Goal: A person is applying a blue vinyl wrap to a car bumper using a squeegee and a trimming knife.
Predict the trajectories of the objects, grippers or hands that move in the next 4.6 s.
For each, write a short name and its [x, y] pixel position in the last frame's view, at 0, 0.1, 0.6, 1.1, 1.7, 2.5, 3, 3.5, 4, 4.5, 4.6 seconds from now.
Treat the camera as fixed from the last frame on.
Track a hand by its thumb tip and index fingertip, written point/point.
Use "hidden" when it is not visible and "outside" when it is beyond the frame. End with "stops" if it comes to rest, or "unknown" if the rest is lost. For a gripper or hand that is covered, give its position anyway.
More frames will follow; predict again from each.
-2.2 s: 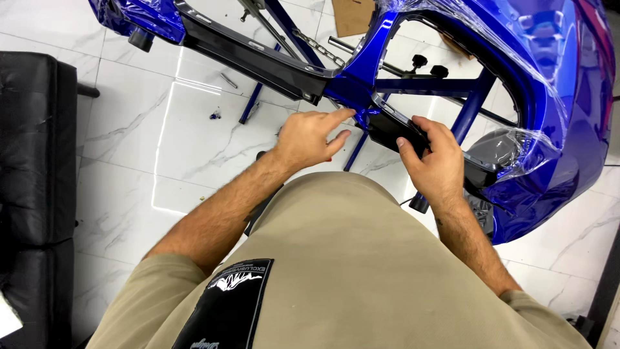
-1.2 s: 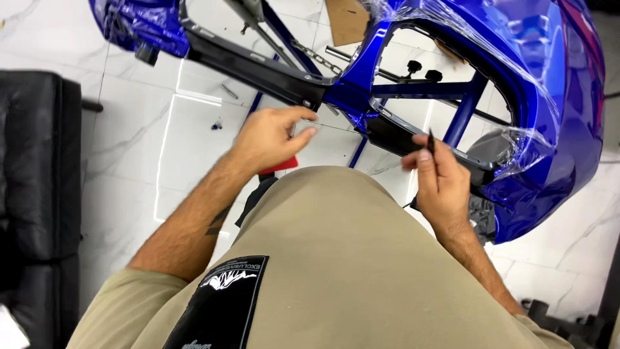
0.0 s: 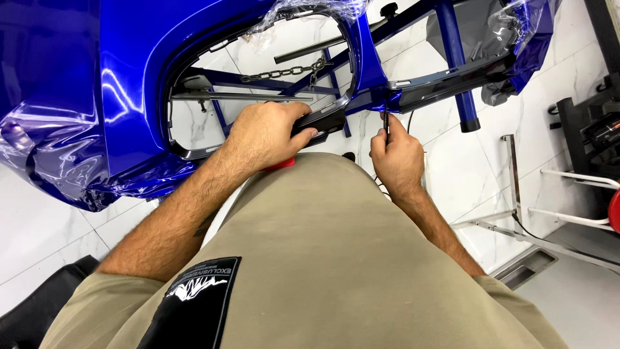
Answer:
red squeegee: [281, 164] [280, 164] [280, 162] [291, 163] [297, 129] [299, 143] [300, 156] [377, 160] [335, 174] stops
black and red trimming knife: [387, 126] [387, 124] [386, 122] [409, 132] [413, 119] [433, 116] [445, 92] [455, 78] [394, 105] stops
left hand: [309, 130]/[308, 110] [306, 130]/[305, 112] [306, 130]/[304, 112] [312, 131]/[311, 107] [350, 126]/[371, 103] [348, 126]/[367, 103] [364, 133]/[366, 104] [380, 127]/[374, 102] [328, 126]/[327, 129] [330, 126]/[329, 138] [329, 126]/[328, 138]
right hand: [382, 135]/[380, 117] [383, 133]/[380, 116] [385, 132]/[382, 121] [405, 135]/[401, 129] [390, 110]/[393, 108] [411, 110]/[411, 103] [423, 93]/[420, 87] [455, 88]/[449, 82] [405, 104]/[399, 102] [391, 100]/[394, 98] [388, 102]/[392, 100]

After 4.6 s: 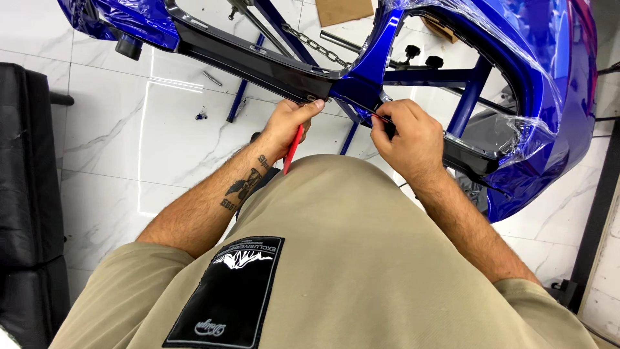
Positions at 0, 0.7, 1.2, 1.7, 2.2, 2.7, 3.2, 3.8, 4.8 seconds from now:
red squeegee: [293, 149] [293, 151] [293, 150] [292, 149] [293, 149] [293, 150] [322, 148] [331, 150] [226, 158]
black and red trimming knife: [381, 117] [373, 115] [381, 117] [390, 120] [397, 123] [395, 117] [390, 100] [454, 108] [433, 143]
blue vinyl offcut: [353, 105] [353, 105] [353, 105] [353, 105] [353, 105] [353, 105] [360, 104] [357, 100] [207, 82]
left hand: [319, 105]/[310, 115] [317, 109]/[316, 112] [316, 108]/[315, 112] [316, 109]/[315, 112] [317, 108]/[314, 113] [320, 116]/[318, 116] [359, 112]/[360, 113] [359, 107]/[360, 119] [213, 88]/[226, 99]
right hand: [377, 116]/[380, 114] [380, 119]/[379, 118] [390, 122]/[389, 125] [402, 128]/[400, 131] [409, 131]/[409, 134] [407, 132]/[410, 138] [409, 132]/[411, 131] [457, 121]/[461, 106] [418, 136]/[412, 140]

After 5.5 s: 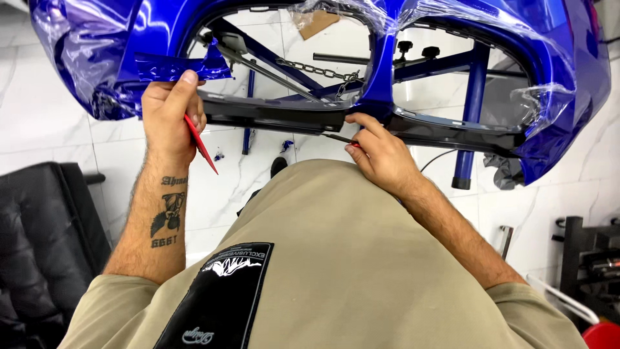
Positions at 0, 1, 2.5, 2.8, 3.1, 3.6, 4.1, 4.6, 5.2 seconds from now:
red squeegee: [201, 143] [198, 93] [195, 94] [192, 92] [180, 100] [156, 103] [150, 99] [151, 100] [204, 131]
black and red trimming knife: [344, 141] [398, 142] [394, 68] [403, 56] [393, 95] [377, 113] [391, 100] [377, 112] [325, 122]
blue vinyl offcut: [182, 67] [219, 21] [213, 25] [210, 23] [196, 28] [151, 29] [149, 25] [147, 23] [239, 96]
left hand: [190, 74]/[203, 83] [221, 29]/[205, 69] [217, 33]/[221, 50] [214, 32]/[214, 54] [200, 37]/[198, 63] [162, 35]/[159, 82] [160, 31]/[155, 77] [159, 32]/[151, 71] [242, 94]/[247, 73]
right hand: [347, 145]/[357, 148] [381, 143]/[378, 131] [369, 103]/[381, 83] [384, 83]/[395, 85] [375, 96]/[378, 77] [389, 110]/[375, 98] [386, 110]/[383, 84] [395, 105]/[370, 97] [281, 107]/[287, 94]

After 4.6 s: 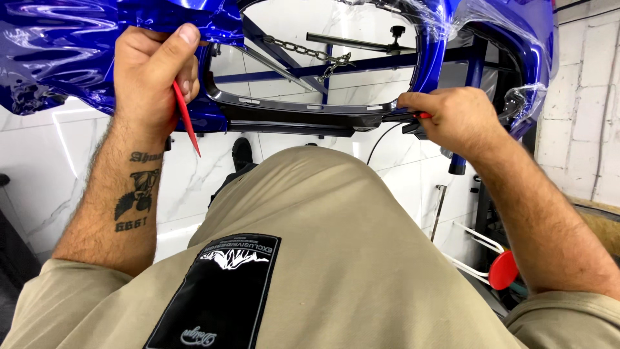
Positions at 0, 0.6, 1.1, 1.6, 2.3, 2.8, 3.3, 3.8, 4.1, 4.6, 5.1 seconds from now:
red squeegee: [186, 117] [305, 171] [311, 183] [303, 172] [322, 185] [355, 131] [446, 183] [499, 213] [495, 200] [484, 201] [468, 216]
black and red trimming knife: [409, 115] [417, 149] [446, 180] [405, 155] [389, 137] [364, 158] [464, 198] [520, 221] [518, 209] [505, 211] [496, 221]
blue vinyl offcut: [182, 17] [335, 126] [387, 155] [353, 141] [360, 145] [343, 147] [329, 149] [291, 170] [286, 170] [279, 171] hidden
left hand: [196, 29]/[182, 80] [345, 126]/[358, 105] [364, 159]/[372, 148] [355, 147]/[352, 128] [378, 156]/[393, 115] [362, 64]/[366, 88] [337, 126]/[338, 138] [289, 168]/[288, 163] [256, 183]/[267, 168] [270, 174]/[277, 174] [395, 182]/[393, 179]
right hand: [430, 111]/[402, 100] [367, 131]/[373, 117] [396, 151]/[395, 141] [362, 142]/[363, 128] [345, 148]/[363, 136] [347, 161]/[361, 143] [453, 185]/[454, 182] [507, 216]/[505, 215] [503, 201]/[503, 200] [491, 204]/[491, 202] [480, 214]/[476, 210]

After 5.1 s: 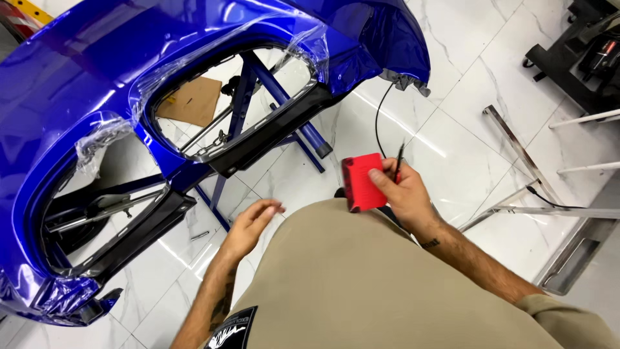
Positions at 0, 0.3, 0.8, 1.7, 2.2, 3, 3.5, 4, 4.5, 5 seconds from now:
red squeegee: [364, 182] [297, 185] [304, 160] [293, 163] [304, 157] [309, 154] [304, 159] [362, 160] [293, 188] [292, 183]
black and red trimming knife: [398, 163] [326, 173] [325, 108] [252, 141] [268, 132] [279, 123] [289, 122] [364, 116] [288, 151] [292, 143]
left hand: [273, 209]/[281, 204] [293, 187]/[295, 172] [294, 121]/[302, 107] [265, 129]/[272, 127] [277, 123]/[286, 120] [288, 116]/[297, 116] [294, 116]/[306, 115] [374, 112]/[386, 103] [290, 144]/[303, 143] [295, 137]/[308, 140]
right hand: [371, 172]/[373, 169] [305, 185]/[313, 180] [342, 115]/[336, 119] [341, 58]/[328, 33] [363, 60]/[356, 39] [370, 96]/[377, 85] [385, 118]/[383, 116] [378, 127]/[380, 112] [500, 173]/[502, 172] [487, 213]/[488, 211]

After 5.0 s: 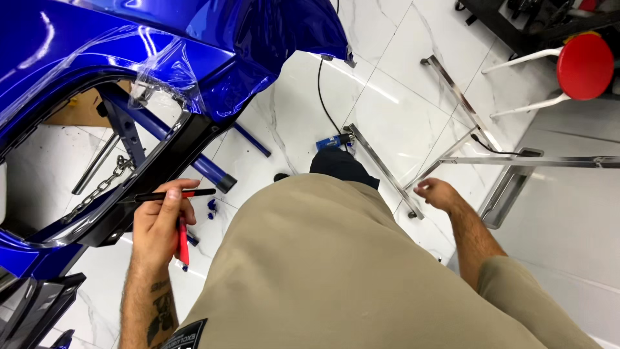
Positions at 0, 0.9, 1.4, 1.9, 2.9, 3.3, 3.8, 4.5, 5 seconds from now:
red squeegee: [182, 242] [215, 256] [276, 133] [271, 62] outside outside outside outside outside
black and red trimming knife: [172, 195] [203, 199] [230, 105] [228, 51] [274, 145] [269, 130] [263, 112] [262, 95] [261, 93]
left hand: [173, 188]/[195, 183] [204, 197]/[227, 173] [227, 97]/[234, 79] [224, 41]/[212, 25] [274, 134]/[289, 146] [252, 95]/[234, 96] [253, 97]/[233, 85] [254, 94]/[236, 84] [253, 90]/[235, 78]
right hand: [416, 192]/[418, 188] [274, 159]/[266, 150] [268, 91]/[255, 74] [282, 58]/[258, 57] [312, 3]/outside outside outside outside outside

